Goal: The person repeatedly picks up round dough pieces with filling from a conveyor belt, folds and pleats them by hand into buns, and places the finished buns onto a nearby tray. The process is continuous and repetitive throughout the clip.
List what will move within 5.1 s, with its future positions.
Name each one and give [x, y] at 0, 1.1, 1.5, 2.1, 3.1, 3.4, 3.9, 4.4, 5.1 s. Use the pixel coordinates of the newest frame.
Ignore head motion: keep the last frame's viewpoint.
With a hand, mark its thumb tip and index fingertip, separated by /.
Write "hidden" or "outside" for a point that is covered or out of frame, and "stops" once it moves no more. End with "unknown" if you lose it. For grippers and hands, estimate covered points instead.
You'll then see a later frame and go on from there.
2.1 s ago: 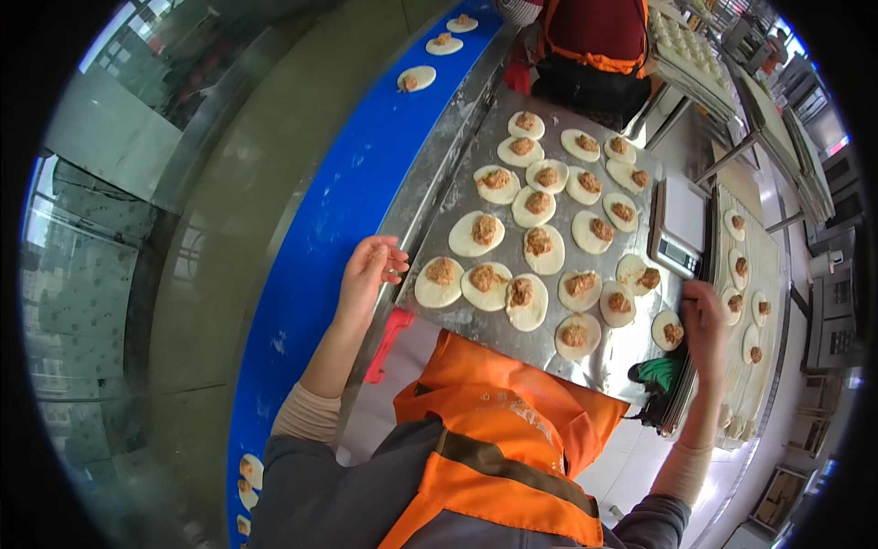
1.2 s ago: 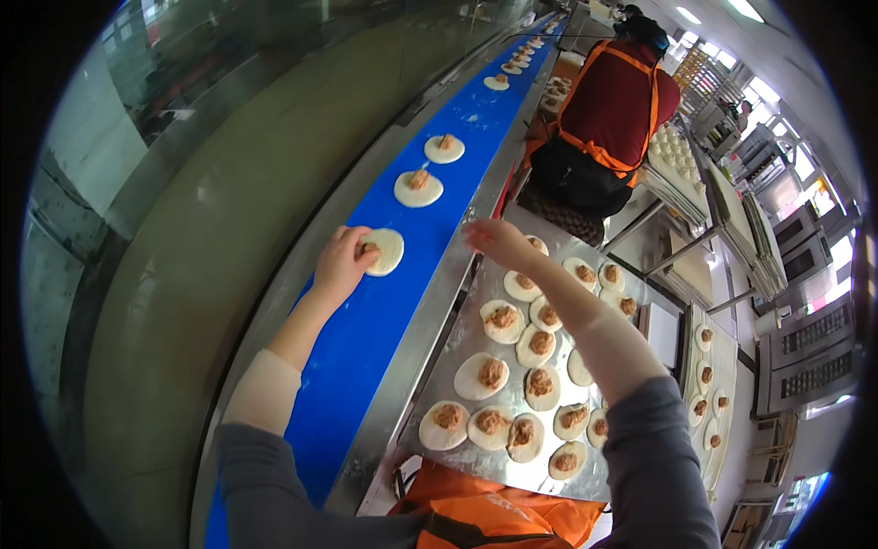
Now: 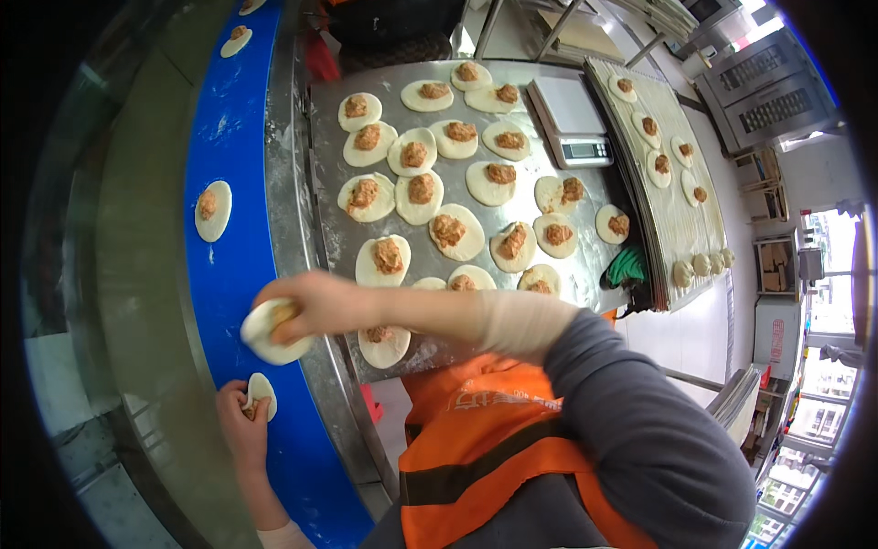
round dough wrapper with filling: [259, 398] [444, 395] [590, 292] [579, 302] stops
round dough wrapper with filling: [277, 331] [593, 259] stops
round dough wrapper with filling: [213, 210] [213, 210] [213, 210] [213, 210] [325, 520] [339, 548] [310, 482] [506, 206] [552, 134]
round dough wrapper with filling: [236, 41] [236, 41] [236, 41] [236, 41] [259, 269] [251, 367] [433, 290] [546, 148] [569, 94]
left hand: [265, 402]/[244, 402] [425, 390]/[413, 365] [585, 300]/[579, 283] [284, 418]/[257, 416] [335, 504]/[328, 511] [358, 538]/[344, 541] [303, 487]/[291, 469] [521, 189]/[516, 182] [580, 121]/[568, 113]
right hand: [283, 344]/[258, 304] [585, 297]/[585, 279] [588, 303]/[586, 295] [522, 257]/[510, 247] [249, 266]/[244, 248] [262, 351]/[247, 346] [436, 290]/[414, 269] [545, 138]/[534, 136] [571, 96]/[569, 94]

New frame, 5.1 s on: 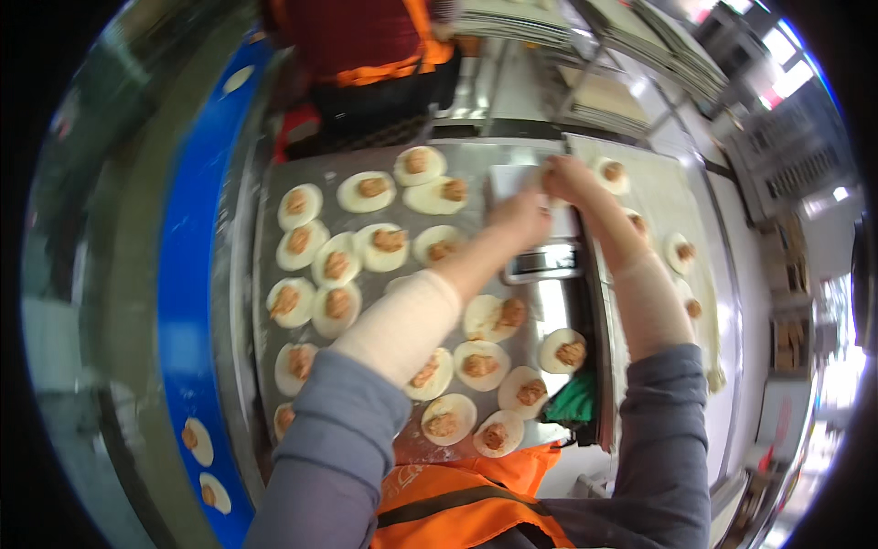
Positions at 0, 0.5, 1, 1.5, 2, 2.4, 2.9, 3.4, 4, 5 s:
round dough wrapper with filling: [528, 224] [474, 268] [519, 224] stops
round dough piece with filling: [214, 493] [214, 493] outside outside outside outside outside [382, 544] [356, 538] outside
round dough wrapper with filling: [198, 441] [198, 441] [198, 441] [237, 536] outside [476, 325] [493, 263] [560, 290] [554, 299] [554, 299]
left hand: [549, 218]/[538, 205] [459, 320]/[447, 296] outside outside outside [295, 484]/[303, 464] [379, 463]/[388, 445] [394, 459]/[403, 444] [415, 458]/[406, 431] [429, 465]/[425, 433]
right hand: [551, 181]/[551, 177] [472, 151]/[451, 139] [223, 504]/[213, 487] outside outside/[273, 538] [487, 325]/[477, 300] [495, 261]/[490, 240] [560, 280]/[557, 262] [426, 442]/[423, 436] [435, 464]/[428, 455]

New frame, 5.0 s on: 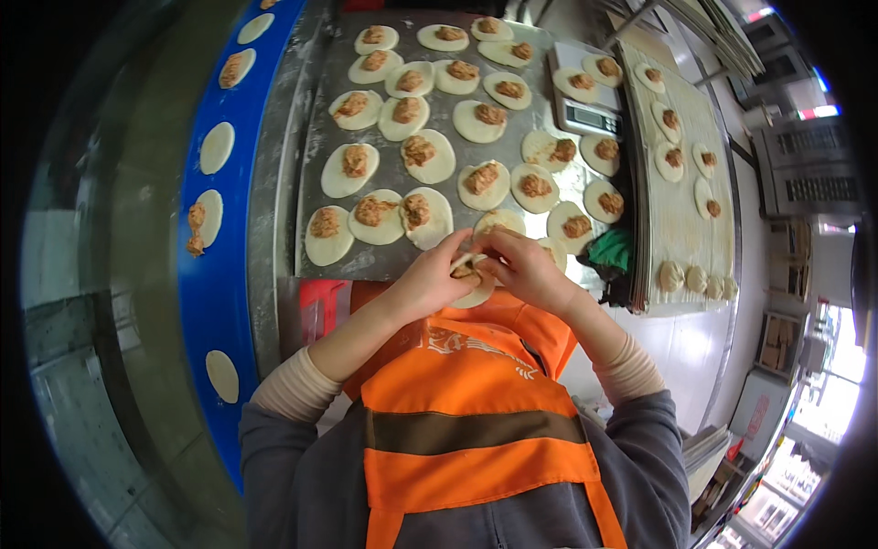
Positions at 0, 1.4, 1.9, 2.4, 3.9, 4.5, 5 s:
round dough piece with filling: [471, 277] [464, 274] [462, 275] [445, 261] [466, 241] [449, 252] [459, 260]
left hand: [481, 273]/[478, 240] [456, 274]/[470, 247] [455, 278]/[471, 259] [438, 265]/[442, 241] [464, 197]/[487, 220] [439, 212]/[468, 231] [456, 231]/[471, 233]
right hand: [488, 269]/[483, 255] [465, 272]/[458, 257] [463, 274]/[450, 260] [456, 262]/[445, 249] [494, 248]/[498, 229] [484, 266]/[485, 251] [486, 256]/[486, 245]

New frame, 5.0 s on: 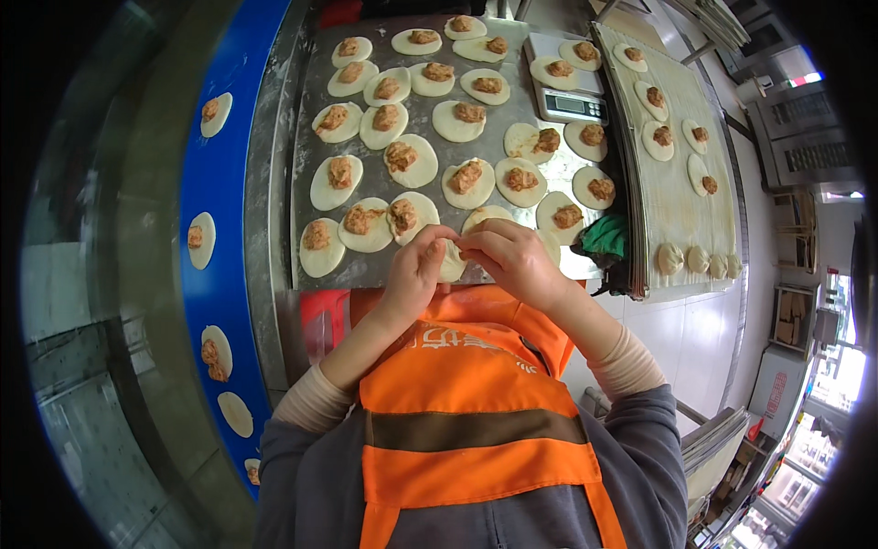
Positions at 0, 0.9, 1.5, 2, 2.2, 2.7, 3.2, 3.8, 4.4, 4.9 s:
round dough piece with filling: [450, 261] [460, 257] [485, 252] [668, 207] stops
round dough piece with filling: [215, 114] [215, 114] [215, 114] [215, 114] [215, 114] [237, 408] [243, 451] [244, 479] [247, 515] [296, 329]
round dough wrapper with filling: hidden hidden [227, 80] [227, 80] [227, 80] [227, 80] [243, 171] [198, 271] [423, 180] [431, 279]
left hand: [437, 233]/[455, 233] [430, 224]/[466, 234] [450, 210]/[488, 225] [449, 218]/[471, 220] [347, 256]/[364, 247] [234, 406]/[231, 409] [271, 449]/[262, 458] [271, 480]/[269, 479] [248, 493]/[242, 486] [271, 333]/[291, 310]
right hand: [471, 255]/[470, 244] [469, 263]/[470, 245] [502, 266]/[504, 225] [669, 216]/[679, 191] [671, 206]/[678, 175] [358, 118]/[343, 110] [209, 176]/[233, 148] [210, 282]/[197, 268] [445, 174]/[422, 149] [436, 280]/[429, 255]

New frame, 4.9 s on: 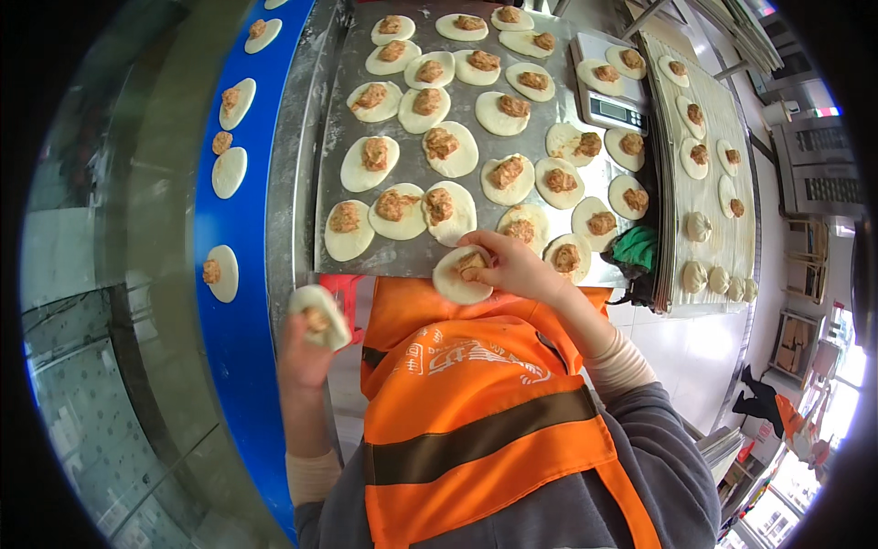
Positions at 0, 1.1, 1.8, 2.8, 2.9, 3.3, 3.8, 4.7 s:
round dough piece with filling: [318, 317] [448, 276] [456, 272] [455, 277] [456, 273] [456, 269] [461, 253] [459, 253]
left hand: [289, 317]/[311, 294] [459, 278]/[451, 253] [465, 271]/[456, 232] [463, 273]/[473, 252] [463, 267]/[473, 241] [457, 262]/[468, 242] [457, 255]/[463, 229] [439, 213]/[468, 232]
right hand: [468, 276]/[462, 249] [473, 269]/[469, 256] [471, 268]/[468, 251] [473, 264]/[465, 256] [468, 265]/[463, 253] [476, 258]/[467, 249] stops

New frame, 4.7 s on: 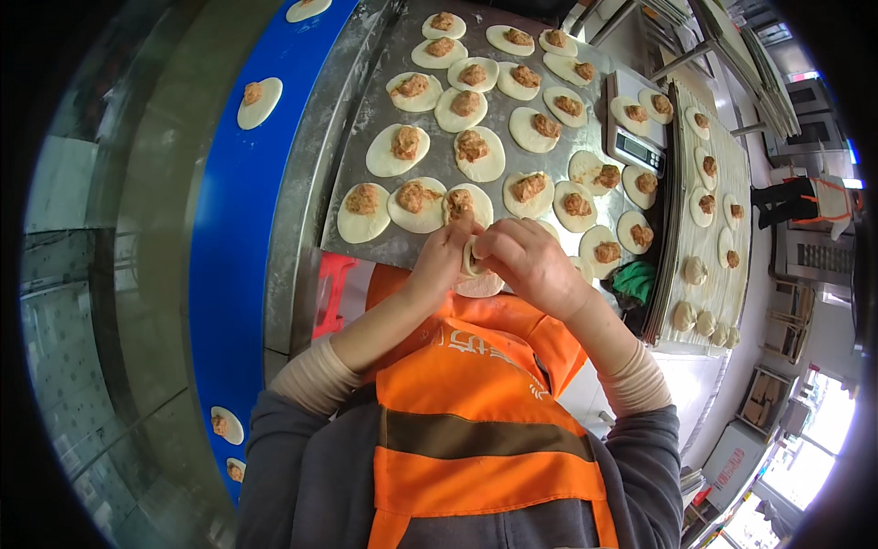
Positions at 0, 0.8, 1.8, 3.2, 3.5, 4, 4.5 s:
round dough piece with filling: [475, 255] [475, 270] [475, 277] [712, 286] stops
left hand: [464, 212]/[486, 236] [477, 221]/[492, 252] [470, 219]/[491, 274] [585, 252]/[589, 273] [574, 254]/[578, 273] [573, 260]/[575, 276] [571, 267]/[575, 280]
right hand: [491, 262]/[487, 246] [493, 269]/[489, 256] [489, 283]/[484, 268] [702, 292]/[718, 273] [729, 266]/[736, 259] [728, 244]/[731, 246] [720, 242]/[723, 251]

